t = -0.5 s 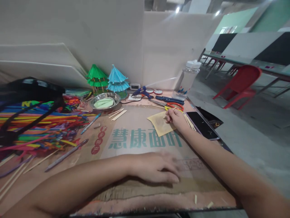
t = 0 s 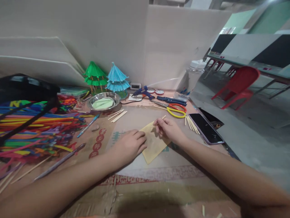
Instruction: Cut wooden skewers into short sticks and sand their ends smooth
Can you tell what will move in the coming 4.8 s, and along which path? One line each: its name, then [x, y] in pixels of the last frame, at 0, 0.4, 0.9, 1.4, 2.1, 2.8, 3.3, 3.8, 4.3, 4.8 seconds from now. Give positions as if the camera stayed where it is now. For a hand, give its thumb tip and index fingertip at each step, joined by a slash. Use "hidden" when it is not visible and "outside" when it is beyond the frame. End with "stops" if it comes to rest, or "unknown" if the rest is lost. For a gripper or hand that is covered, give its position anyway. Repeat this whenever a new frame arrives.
short wooden stick: [160, 121] [147, 119] [148, 117] [149, 118] [150, 119] [145, 127] [144, 135] [150, 130] [154, 115] [158, 107]
left hand: [147, 144]/[146, 141] [147, 150]/[145, 142] [147, 150]/[146, 142] [147, 150]/[145, 141] [147, 150]/[146, 141] [143, 135]/[146, 139] [146, 143]/[148, 146] [145, 138]/[143, 146] [131, 122]/[130, 125] [118, 117]/[117, 118]
right hand: [156, 117]/[154, 125] [146, 122]/[148, 130] [147, 123]/[148, 128] [148, 122]/[148, 127] [150, 123]/[149, 126] [151, 120]/[152, 127] [153, 123]/[152, 128] [152, 125]/[153, 127] [159, 117]/[157, 118] [165, 111]/[162, 111]

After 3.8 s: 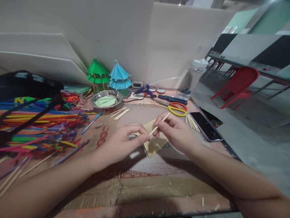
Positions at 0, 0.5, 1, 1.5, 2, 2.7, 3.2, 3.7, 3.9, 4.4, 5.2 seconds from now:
short wooden stick: [159, 124] [156, 114] [161, 105] stops
short wooden stick: hidden hidden hidden [123, 111] [123, 111] [152, 131] [153, 134] [153, 130] [153, 129] [153, 130] [154, 133]
left hand: [150, 134]/[147, 142] [134, 120]/[133, 123] [121, 114]/[120, 116] [120, 118]/[118, 120] [120, 116]/[120, 118] [150, 135]/[149, 139] [155, 139]/[151, 144] [153, 137]/[151, 146] [153, 136]/[151, 145] [155, 142]/[150, 150] [156, 147]/[153, 156]
right hand: [157, 121]/[157, 124] [161, 115]/[159, 116] [166, 110]/[164, 110] [164, 112]/[162, 111] [165, 112]/[162, 112] [156, 129]/[148, 133] [153, 125]/[151, 130] [154, 120]/[152, 127] [154, 119]/[154, 127] [152, 128]/[152, 130] [150, 137]/[154, 136]

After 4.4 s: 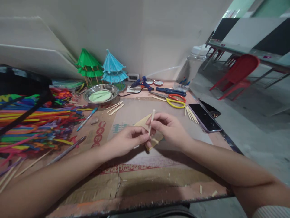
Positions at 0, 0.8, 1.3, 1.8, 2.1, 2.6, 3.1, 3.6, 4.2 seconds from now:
short wooden stick: [151, 124] [152, 126] [149, 124] [147, 120] [148, 118] [147, 120] [150, 114] [152, 109] [155, 110]
left hand: [153, 136]/[148, 144] [154, 140]/[152, 149] [150, 133]/[148, 143] [146, 139]/[144, 137] stops
right hand: [149, 121]/[149, 124] [147, 130]/[152, 129] [151, 126]/[147, 126] [144, 119]/[145, 123] [145, 116]/[145, 121] [144, 117]/[144, 122] [145, 115]/[145, 119] [147, 113]/[147, 117] [148, 115]/[149, 119]

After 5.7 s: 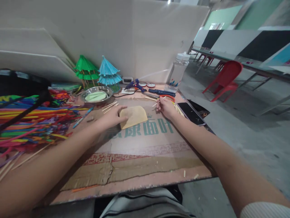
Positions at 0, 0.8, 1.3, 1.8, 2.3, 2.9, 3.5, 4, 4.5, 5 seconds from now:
short wooden stick: [159, 102] [161, 101] [158, 102] [141, 117] [144, 112] [142, 113] [141, 116] [143, 112] [139, 115] [138, 114]
left hand: [127, 116]/[126, 106] [174, 155]/[177, 151] [130, 120]/[130, 118] [135, 129]/[134, 129] [133, 129]/[133, 131] [134, 129]/[133, 130] [134, 129]/[134, 129] [134, 129]/[133, 130] [133, 122]/[135, 126] [130, 120]/[133, 126]
right hand: [159, 95]/[158, 101] [162, 94]/[160, 101] [158, 97]/[157, 103] [137, 117]/[138, 123] [137, 116]/[139, 121] [136, 116]/[138, 121] [135, 117]/[138, 122] [138, 114]/[141, 119] [138, 107]/[139, 114] [137, 110]/[143, 118]

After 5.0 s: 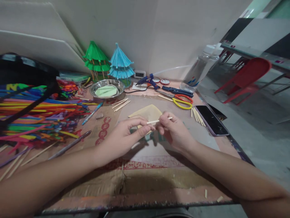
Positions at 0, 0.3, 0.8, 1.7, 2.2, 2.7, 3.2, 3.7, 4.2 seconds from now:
short wooden stick: [159, 121] [149, 129] [150, 135] [166, 122] [164, 115] [156, 114] [155, 117] [155, 121] [163, 112]
left hand: [151, 128]/[152, 135] [148, 125]/[149, 129] [149, 124]/[147, 131] [157, 141]/[165, 145] [146, 132]/[146, 125] [144, 134]/[143, 127] [145, 134]/[143, 126] [145, 134]/[143, 127] [146, 132]/[145, 125]
right hand: [160, 117]/[163, 125] [149, 134]/[148, 144] [149, 135]/[143, 143] [167, 111]/[162, 125] [161, 111]/[160, 120] [153, 120]/[152, 124] [154, 121]/[152, 125] [154, 123]/[151, 127] [162, 108]/[161, 116]

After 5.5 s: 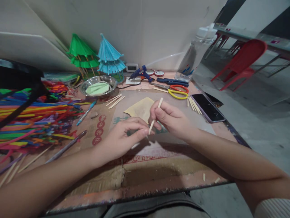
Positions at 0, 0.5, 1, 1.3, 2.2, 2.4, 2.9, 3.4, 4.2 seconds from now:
short wooden stick: [155, 116] [153, 116] [152, 117] [152, 116] [159, 87] stops
short wooden stick: [112, 99] [112, 99] [112, 99] [112, 99] [115, 96] [115, 97] [139, 106] [150, 123] [146, 127]
left hand: [150, 131]/[154, 138] [150, 127]/[155, 135] [150, 130]/[147, 138] [144, 130]/[141, 137] [123, 109]/[124, 111] [115, 104]/[114, 107] [129, 110]/[130, 112] [145, 130]/[149, 132] [147, 130]/[147, 146]
right hand: [154, 109]/[154, 119] [150, 107]/[151, 116] [150, 108]/[151, 118] [149, 109]/[151, 119] [165, 93]/[160, 88] [160, 97]/[157, 90] [152, 106]/[146, 105] [146, 122]/[146, 128] [142, 121]/[146, 126]

